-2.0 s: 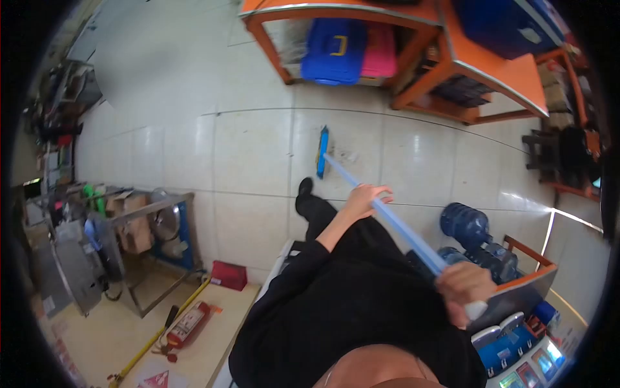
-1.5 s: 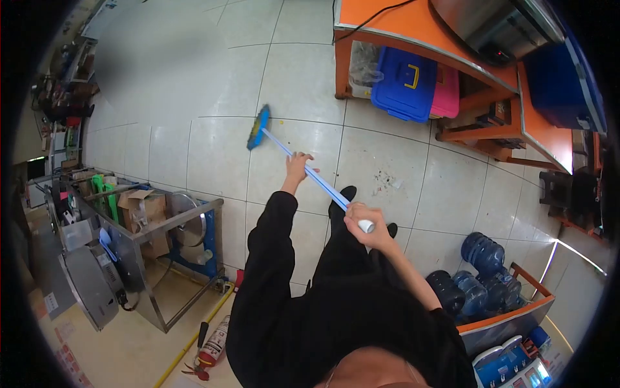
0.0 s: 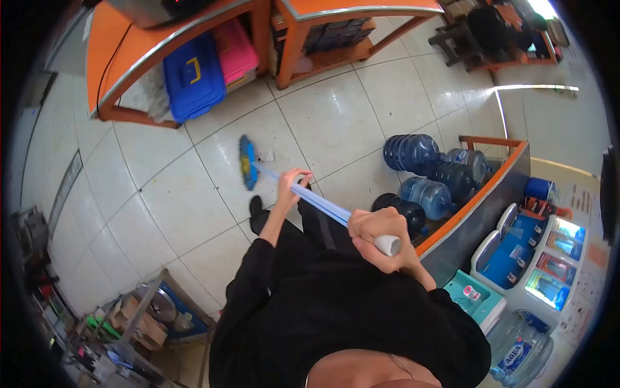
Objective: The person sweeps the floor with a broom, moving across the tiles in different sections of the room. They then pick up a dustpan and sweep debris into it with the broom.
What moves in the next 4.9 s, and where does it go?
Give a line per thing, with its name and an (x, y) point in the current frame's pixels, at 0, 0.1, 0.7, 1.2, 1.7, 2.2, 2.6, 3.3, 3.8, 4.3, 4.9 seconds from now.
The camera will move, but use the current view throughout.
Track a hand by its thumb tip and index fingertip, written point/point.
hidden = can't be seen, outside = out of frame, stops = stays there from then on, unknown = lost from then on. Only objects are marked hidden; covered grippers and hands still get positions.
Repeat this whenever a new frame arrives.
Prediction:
blue broom: (294, 188) (329, 181) (260, 220) (332, 202) (309, 178) (329, 196) (334, 191) (292, 139) (397, 134) (419, 112) (414, 140)
left hand: (311, 174)/(308, 173) (339, 171)/(334, 171) (274, 203)/(271, 204) (357, 189)/(354, 191) (308, 167)/(302, 168) (325, 176)/(321, 183) (345, 172)/(336, 178) (300, 130)/(298, 131) (402, 129)/(394, 135) (411, 111)/(405, 115) (399, 134)/(396, 143)
right hand: (355, 239)/(376, 242) (396, 248)/(415, 251) (327, 242)/(338, 241) (471, 284)/(478, 273) (387, 179)/(396, 178) (438, 186)/(440, 183) (424, 215)/(434, 208) (375, 178)/(377, 175) (509, 183)/(504, 181) (494, 118)/(496, 120) (484, 125)/(485, 122)

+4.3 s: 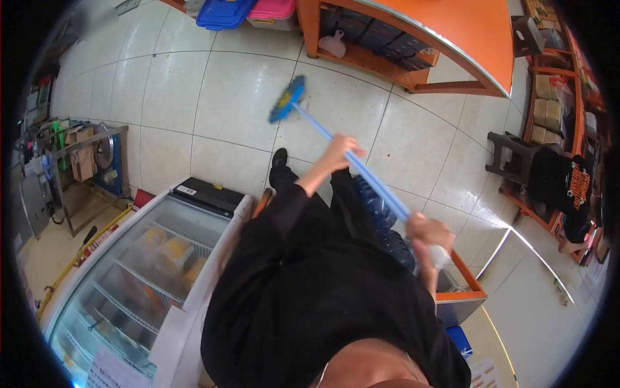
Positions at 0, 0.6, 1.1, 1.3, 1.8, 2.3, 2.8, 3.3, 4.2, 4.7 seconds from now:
blue broom: (346, 153) (318, 177) (358, 212) (322, 211) (244, 201) (248, 204) (273, 199) (260, 213) (373, 181) (450, 179)
left hand: (364, 153)/(356, 152) (332, 164)/(322, 169) (394, 207)/(380, 204) (355, 196)/(343, 198) (269, 184)/(262, 188) (273, 185)/(268, 192) (302, 178)/(298, 185) (283, 190)/(279, 198) (366, 162)/(361, 164) (454, 167)/(438, 171)
right hand: (414, 241)/(419, 247) (407, 238)/(415, 235) (429, 339)/(440, 330) (421, 331)/(430, 312) (289, 238)/(295, 238) (319, 251)/(335, 251) (322, 254)/(338, 250) (322, 250)/(333, 250) (458, 219)/(463, 216) (532, 243)/(533, 240)

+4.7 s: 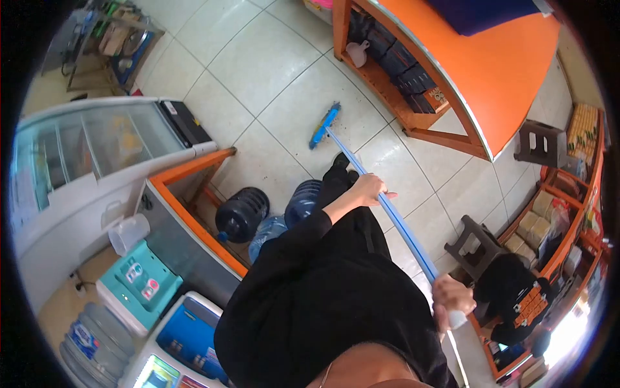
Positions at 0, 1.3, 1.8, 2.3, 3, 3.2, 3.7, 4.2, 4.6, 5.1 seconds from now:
blue broom: (373, 188) (403, 184) (411, 228) (424, 278) (338, 245) (355, 258) (298, 250) (317, 266) (268, 241) (286, 246)
left hand: (393, 193)/(376, 190) (408, 196)/(399, 190) (405, 219)/(399, 215) (418, 263)/(407, 258) (340, 220)/(329, 219) (370, 239)/(358, 239) (316, 225)/(306, 229) (339, 240)/(333, 242) (283, 221)/(277, 224) (303, 226)/(299, 228)
right hand: (439, 302)/(444, 303) (432, 279)/(433, 287) (432, 313)/(434, 314) (436, 346)/(439, 353) (370, 310)/(377, 308) (385, 330)/(393, 336) (346, 317)/(354, 319) (360, 357)/(372, 352) (304, 293)/(311, 296) (329, 319)/(338, 320)

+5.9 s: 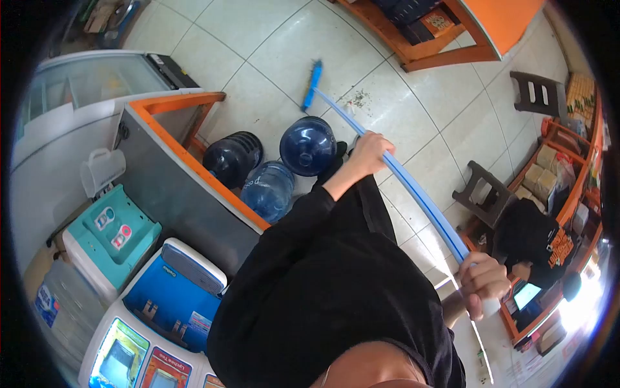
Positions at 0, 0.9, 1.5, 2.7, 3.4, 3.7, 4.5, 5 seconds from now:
blue broom: (379, 151) (411, 172) (434, 247) (485, 144) (477, 150) (482, 203) (460, 250) (429, 221)
left hand: (391, 155)/(384, 154) (406, 178)/(402, 176) (426, 244)/(415, 237) (464, 169)/(453, 161) (453, 168)/(447, 163) (463, 213)/(457, 206) (448, 250)/(441, 241) (417, 217)/(410, 212)
right hand: (468, 288)/(473, 286) (451, 303)/(451, 305) (444, 335)/(444, 339) (549, 232)/(541, 245) (522, 233)/(520, 243) (504, 304)/(499, 311) (470, 339)/(467, 341) (451, 299)/(451, 303)

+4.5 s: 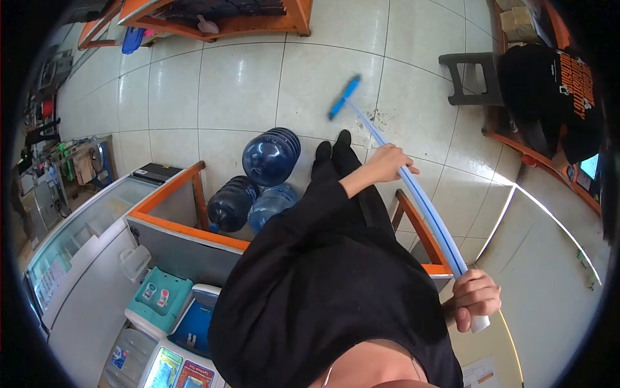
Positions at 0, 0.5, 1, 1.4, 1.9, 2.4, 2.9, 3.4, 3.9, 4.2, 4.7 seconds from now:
blue broom: (396, 163) (347, 156) (364, 162) (384, 156) (461, 78) hidden hidden hidden hidden hidden hidden
left hand: (414, 169)/(401, 165) (365, 156)/(357, 156) (380, 162)/(370, 163) (393, 159)/(384, 159) (449, 101)/(440, 99) unknown
right hand: (461, 303)/(465, 302) (406, 241)/(415, 246) (446, 292)/(453, 292) (448, 253)/(455, 259) (579, 170)/(574, 185) unknown

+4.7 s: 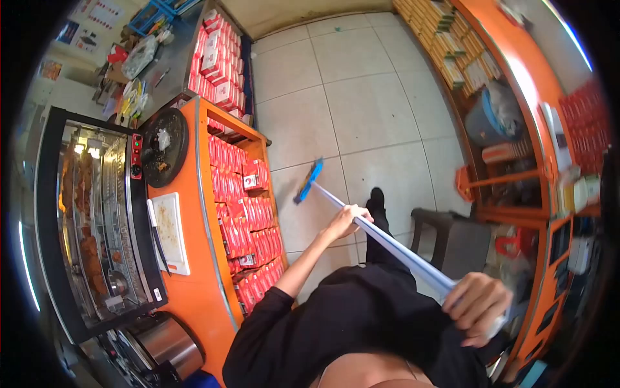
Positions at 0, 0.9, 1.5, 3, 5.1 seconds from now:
blue broom: (356, 218) outside outside outside outside
left hand: (367, 220)/(369, 219) (300, 12)/(298, 14) (271, 2)/(269, 3) (263, 7)/(263, 8) (290, 10)/(286, 9)
right hand: (461, 339)/(469, 330) outside outside outside outside

